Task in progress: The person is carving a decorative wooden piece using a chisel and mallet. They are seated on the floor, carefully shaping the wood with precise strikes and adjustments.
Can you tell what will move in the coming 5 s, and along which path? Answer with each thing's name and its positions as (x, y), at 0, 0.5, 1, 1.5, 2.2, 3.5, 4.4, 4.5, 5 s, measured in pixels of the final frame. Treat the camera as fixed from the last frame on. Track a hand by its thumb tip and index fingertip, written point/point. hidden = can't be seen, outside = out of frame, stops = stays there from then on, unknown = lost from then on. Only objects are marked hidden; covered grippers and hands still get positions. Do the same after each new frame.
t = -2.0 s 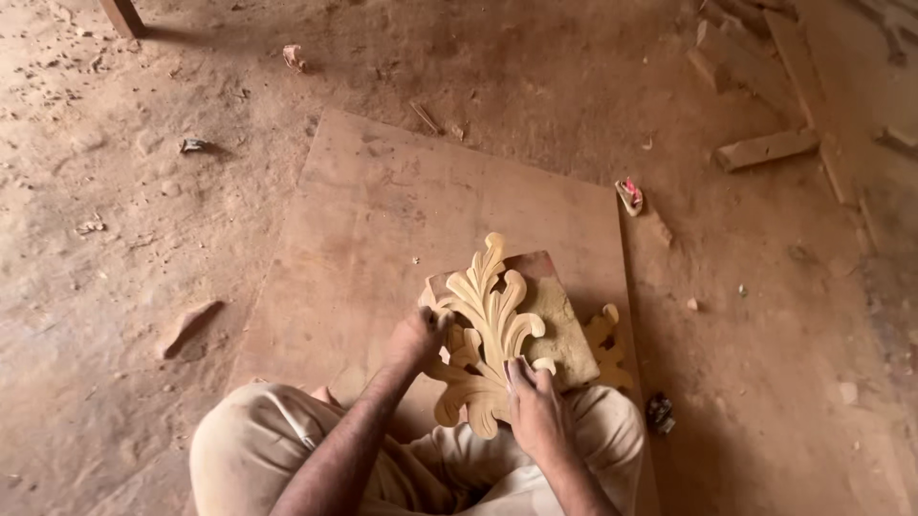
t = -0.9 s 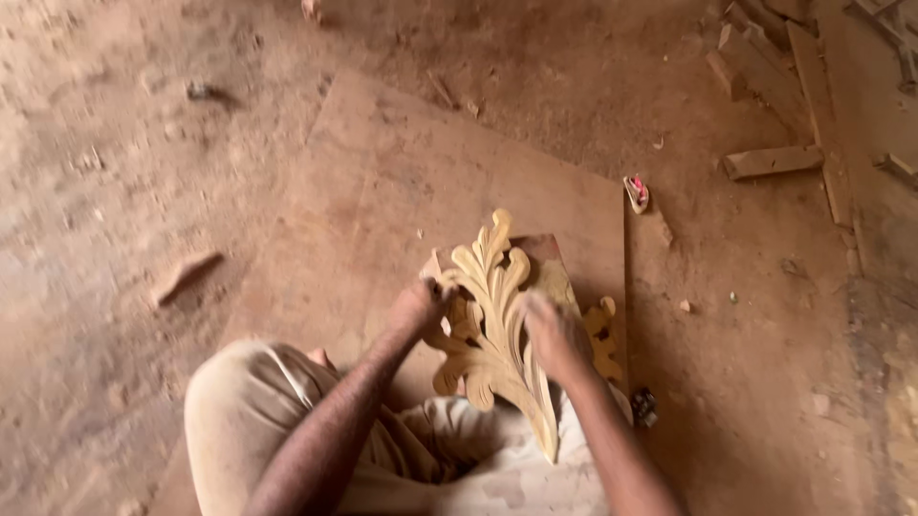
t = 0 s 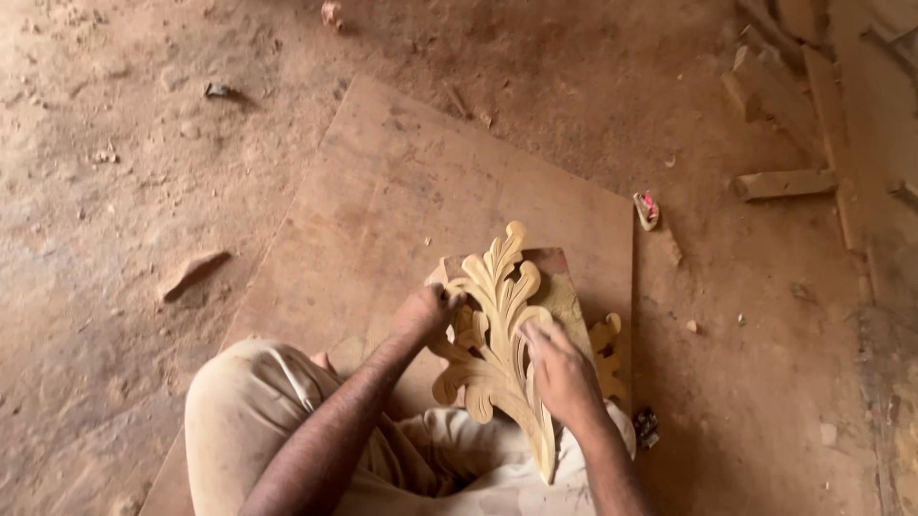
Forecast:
carved wooden leaf ornament: (501, 338) (502, 329) (497, 343) (503, 344) (501, 341) (504, 356) (503, 345) stops
folded piece of sandpaper: (531, 330) (513, 342) (497, 300) (508, 312) (483, 287) (485, 286) (491, 282) (502, 305) (496, 270)
left hand: (462, 293)/(442, 300) (462, 289)/(444, 293) (465, 334)/(454, 312) (466, 306)/(455, 301) (461, 328)/(466, 305) (469, 306)/(449, 311) (464, 298)/(446, 303) (464, 298)/(446, 303) (454, 334)/(457, 311)
right hand: (524, 347)/(518, 325) (505, 336)/(498, 307) (506, 335)/(490, 316) (513, 326)/(488, 307) (497, 319)/(485, 306) (493, 309)/(486, 284) (486, 297)/(477, 267) (498, 321)/(493, 294) (501, 298)/(497, 275)

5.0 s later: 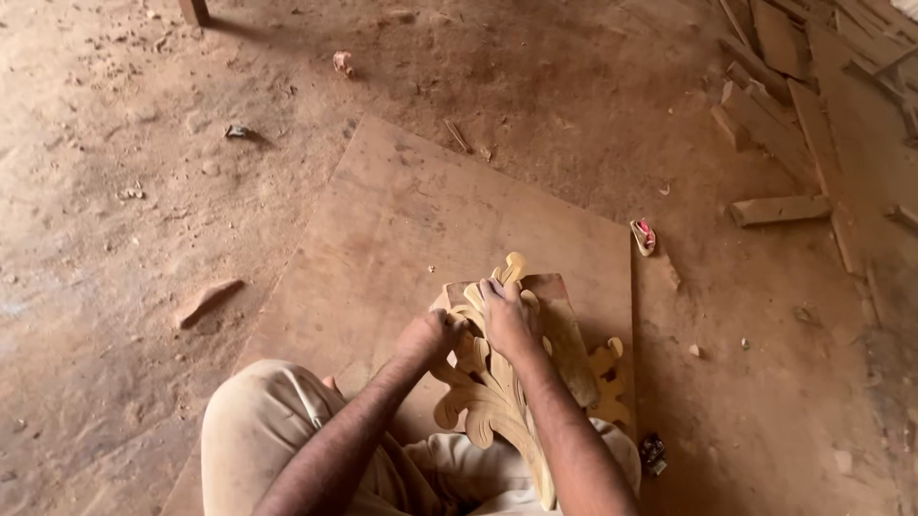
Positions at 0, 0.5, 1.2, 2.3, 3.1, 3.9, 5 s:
carved wooden leaf ornament: (498, 367) (508, 375) (506, 374) (513, 377) (510, 377) (504, 371) (548, 350)
folded piece of sandpaper: (493, 288) (503, 319) (485, 288) (509, 314) (486, 289) (504, 310) (600, 486)
left hand: (454, 352)/(458, 330) (471, 323)/(475, 300) (484, 344)/(489, 310) (477, 330)/(477, 304) (476, 328)/(463, 296) (474, 324)/(461, 290) (464, 298)/(466, 302)
right hand: (498, 315)/(495, 293) (487, 316)/(485, 292) (490, 312)/(490, 289) (491, 306)/(490, 277) (491, 311)/(483, 287) (501, 310)/(495, 284) (669, 474)/(589, 435)

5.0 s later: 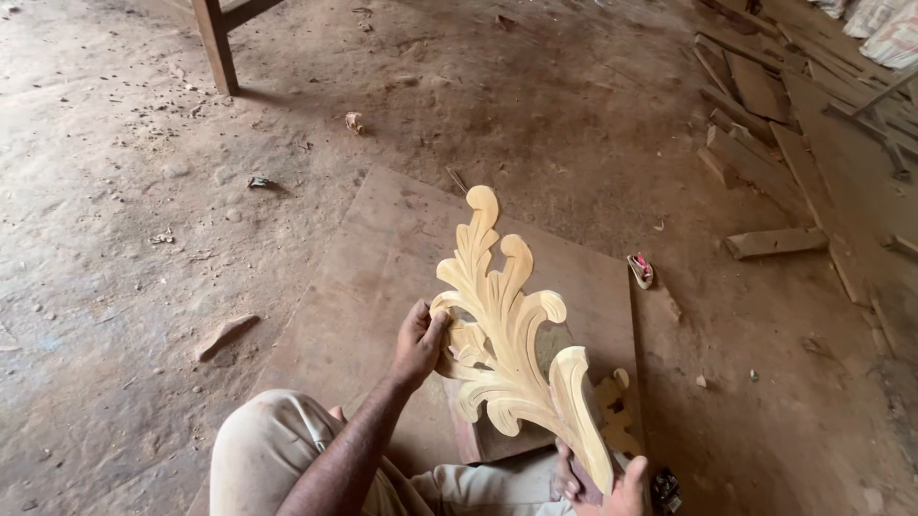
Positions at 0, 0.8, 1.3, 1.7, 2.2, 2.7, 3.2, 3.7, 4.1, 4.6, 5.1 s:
carved wooden leaf ornament: (514, 341) (541, 338) outside outside stops
carved wooden leaf ornament: (617, 413) (617, 413) (617, 413) (617, 413) (617, 413) (646, 420) (637, 336) (489, 379) (489, 381) (457, 370) (499, 365)
folded piece of sandpaper: (581, 480) hidden hidden hidden hidden hidden (661, 449) (662, 466) (663, 477) hidden hidden
left hand: (443, 312)/(446, 315) (403, 288)/(412, 280) unknown
right hand: (644, 461)/(567, 432) (573, 477)/(562, 457) outside outside (613, 495)/(622, 503) (651, 480)/(650, 477) (633, 449)/(639, 444) (515, 440)/(518, 445) (652, 472)/(653, 481) outside (611, 480)/(612, 472)

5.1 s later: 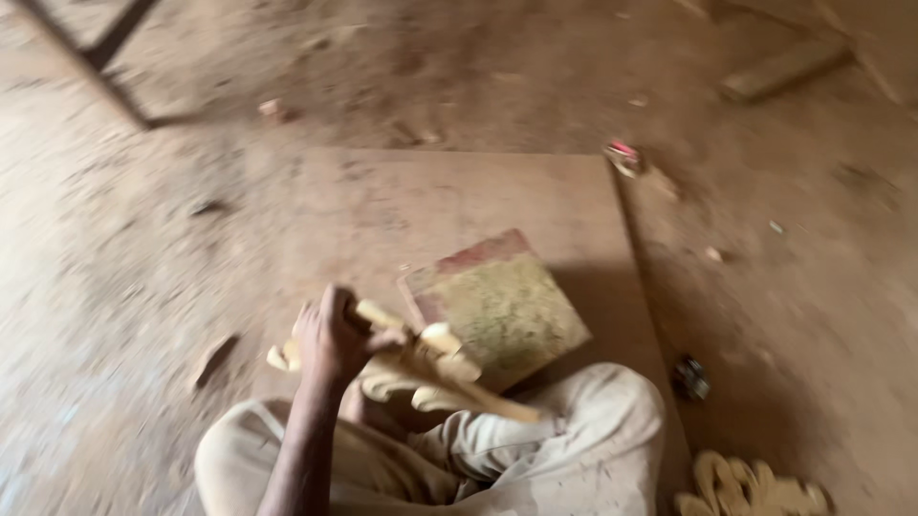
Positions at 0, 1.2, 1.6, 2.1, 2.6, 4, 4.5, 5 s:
carved wooden leaf ornament: (402, 361) (377, 317) (378, 318) (371, 321) (371, 330) (373, 315) (363, 307) (367, 308)
folded piece of sandpaper: hidden (491, 304) (483, 309) (481, 307) (477, 310) (475, 310) (468, 302) (469, 313)
left hand: (409, 341)/(353, 305) (441, 283)/(435, 275) (445, 308)/(438, 287) (440, 308)/(428, 286) (438, 304)/(430, 288) (443, 285)/(440, 272) (441, 287)/(441, 274) (446, 277)/(440, 262)
right hand: (630, 420)/(633, 409) (489, 314)/(489, 276) (479, 316)/(476, 283) (478, 312)/(480, 283) (489, 318)/(488, 286) (471, 318)/(467, 304) (470, 307)/(465, 311) (473, 308)/(465, 294)

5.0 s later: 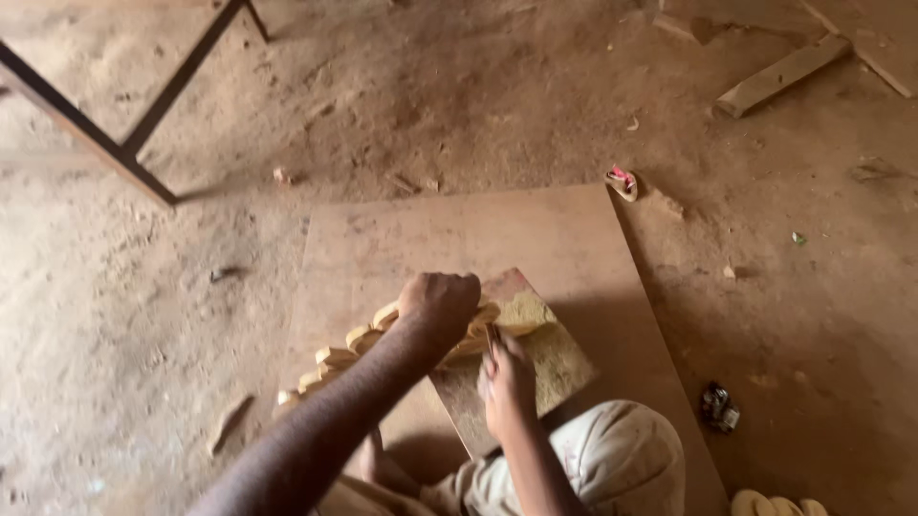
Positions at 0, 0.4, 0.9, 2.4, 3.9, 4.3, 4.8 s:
folded piece of sandpaper: (493, 338) (489, 323) (495, 339) (522, 330) (495, 333) (494, 311) (499, 339)
left hand: (466, 303)/(459, 288) (465, 316)/(459, 295) (464, 306)/(464, 287) (468, 308)/(462, 292) (462, 315)/(457, 287) (474, 325)/(469, 301) (470, 323)/(466, 295)
right hand: (497, 332)/(488, 319) (498, 332)/(486, 332) (505, 325)/(489, 317) (517, 347)/(511, 329) (493, 332)/(492, 309) (491, 332)/(494, 329) (497, 340)/(496, 321)

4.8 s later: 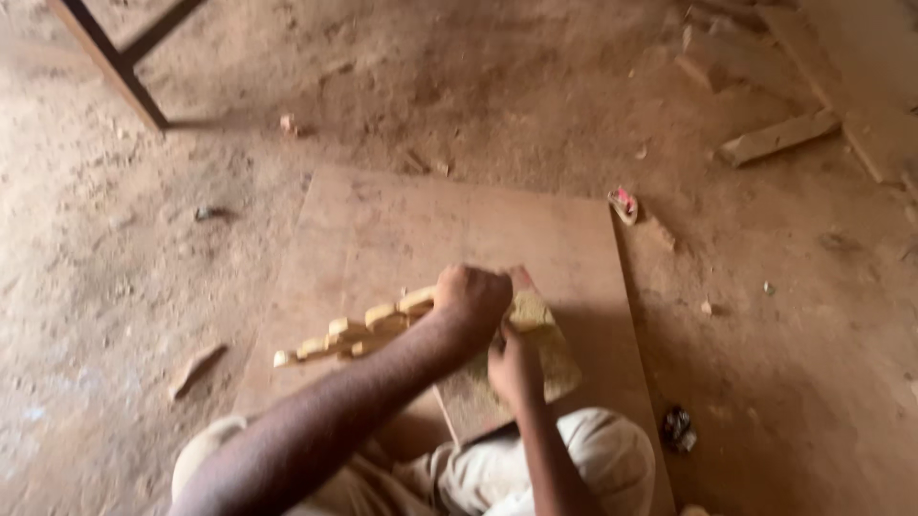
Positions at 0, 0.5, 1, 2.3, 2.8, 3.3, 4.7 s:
folded piece of sandpaper: (501, 337) (502, 338) (505, 337) (520, 318) (525, 327) (498, 328) (496, 330)
left hand: (483, 316)/(484, 288) (489, 319)/(487, 288) (489, 318)/(490, 292) (482, 323)/(483, 295) (479, 311)/(478, 288) (474, 300)/(476, 283) (470, 314)/(474, 286)
right hand: (499, 338)/(500, 319) (496, 335)/(496, 312) (505, 334)/(507, 327) (509, 346)/(512, 314) (517, 338)/(522, 305) (491, 334)/(496, 337) (504, 333)/(500, 335)

